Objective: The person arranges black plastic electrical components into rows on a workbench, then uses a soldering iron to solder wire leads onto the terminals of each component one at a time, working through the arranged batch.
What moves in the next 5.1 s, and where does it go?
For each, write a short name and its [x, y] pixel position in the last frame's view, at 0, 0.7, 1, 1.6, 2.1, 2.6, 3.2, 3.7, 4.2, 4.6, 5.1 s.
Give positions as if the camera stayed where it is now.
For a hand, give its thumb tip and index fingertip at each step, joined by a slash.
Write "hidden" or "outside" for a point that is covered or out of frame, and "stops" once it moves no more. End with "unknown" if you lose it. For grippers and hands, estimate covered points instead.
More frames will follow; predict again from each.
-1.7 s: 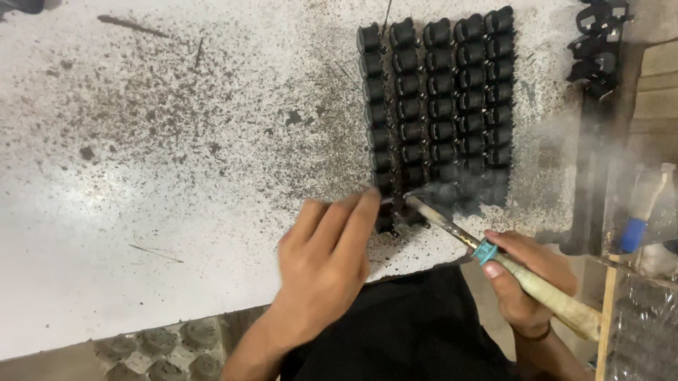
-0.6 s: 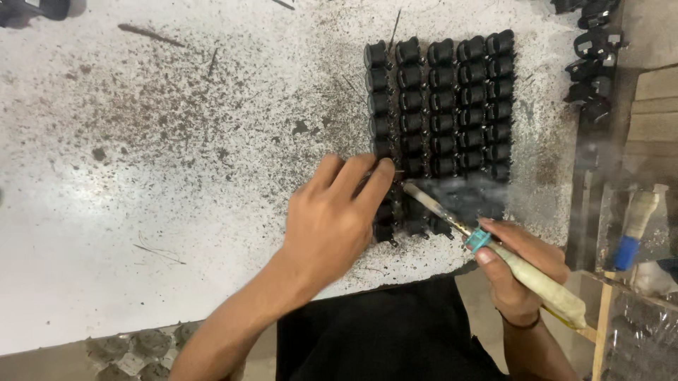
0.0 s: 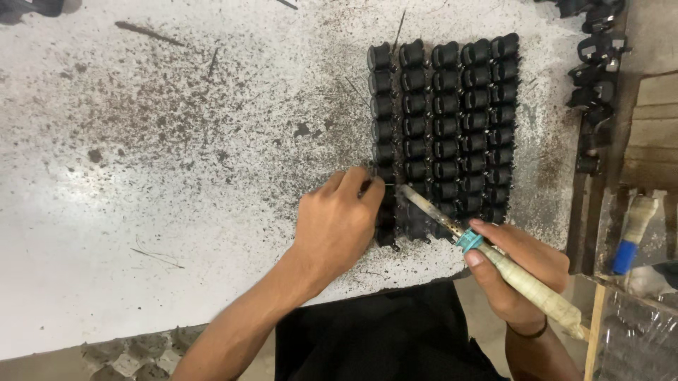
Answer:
soldering iron with teal collar and taped handle: [483, 250] [494, 244] [495, 243] [488, 242] [485, 242] [477, 247] [490, 239] [500, 250] [491, 244] stops
left hand: [360, 203]/[375, 183] [367, 203]/[377, 178] [363, 198]/[375, 178] [371, 201]/[381, 182] [369, 203]/[379, 185] [383, 210]/[389, 190] [369, 184]/[388, 154] [367, 205]/[378, 179] [365, 201]/[377, 176] stops
right hand: [472, 248]/[481, 221] [481, 243]/[490, 213] [484, 243]/[492, 213] [478, 241]/[485, 213] [472, 241]/[481, 215] [462, 243]/[471, 213] [484, 239]/[489, 210] [487, 250]/[495, 219] stops

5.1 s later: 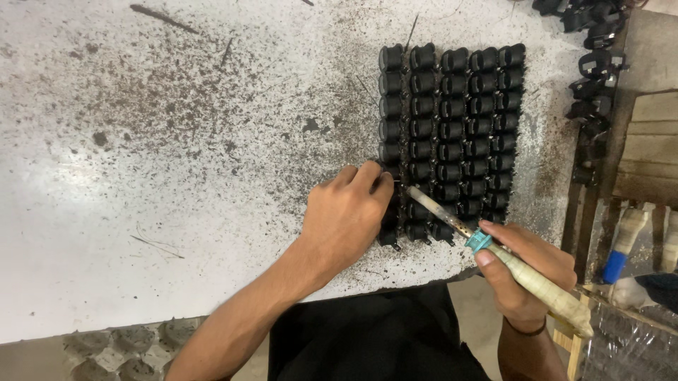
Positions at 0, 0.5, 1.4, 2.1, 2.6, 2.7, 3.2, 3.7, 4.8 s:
soldering iron with teal collar and taped handle: [492, 250] [494, 251] [490, 225] [482, 218] [498, 204] [498, 203] [483, 201] [505, 187] [487, 164]
thin solder wire: [397, 180] [399, 181] hidden hidden hidden [398, 136] [297, 289] [305, 293] [298, 274]
left hand: [369, 196]/[382, 177] [371, 197]/[382, 177] [373, 185]/[386, 165] [382, 182]/[394, 161] [375, 151]/[400, 123] [370, 153]/[390, 130] [380, 164]/[389, 145] [379, 161]/[393, 147] [385, 131]/[391, 119]
right hand: [484, 249]/[491, 220] [484, 249]/[492, 219] [482, 224]/[490, 198] [466, 215]/[475, 186] [495, 206]/[496, 180] [496, 205]/[497, 179] [472, 200]/[483, 172] [492, 184]/[499, 157] [471, 161]/[484, 134]

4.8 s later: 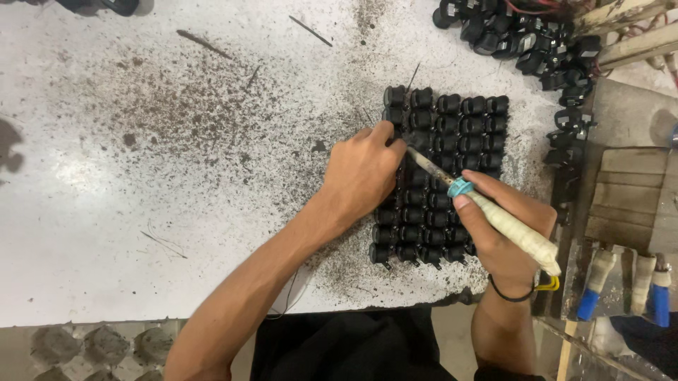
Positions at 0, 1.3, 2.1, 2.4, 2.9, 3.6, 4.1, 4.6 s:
soldering iron with teal collar and taped handle: [474, 198] [481, 195] [482, 170] [480, 164] [493, 151] [483, 144] [482, 141] [511, 148]
thin solder wire: [290, 288] [294, 283] [305, 278] [306, 276] [310, 274] [315, 265] [317, 260] [310, 250]
left hand: [384, 161]/[390, 151] [381, 147]/[390, 138] [385, 142]/[391, 133] [387, 140]/[393, 128] [387, 96]/[403, 79] [387, 118]/[391, 111] [396, 104]/[402, 91] [374, 73]/[372, 71]
right hand: [460, 194]/[472, 171] [478, 195]/[485, 172] [475, 171]/[477, 147] [467, 162]/[473, 139] [488, 152]/[490, 129] [475, 144]/[479, 121] [471, 139]/[475, 116] [505, 150]/[507, 128]

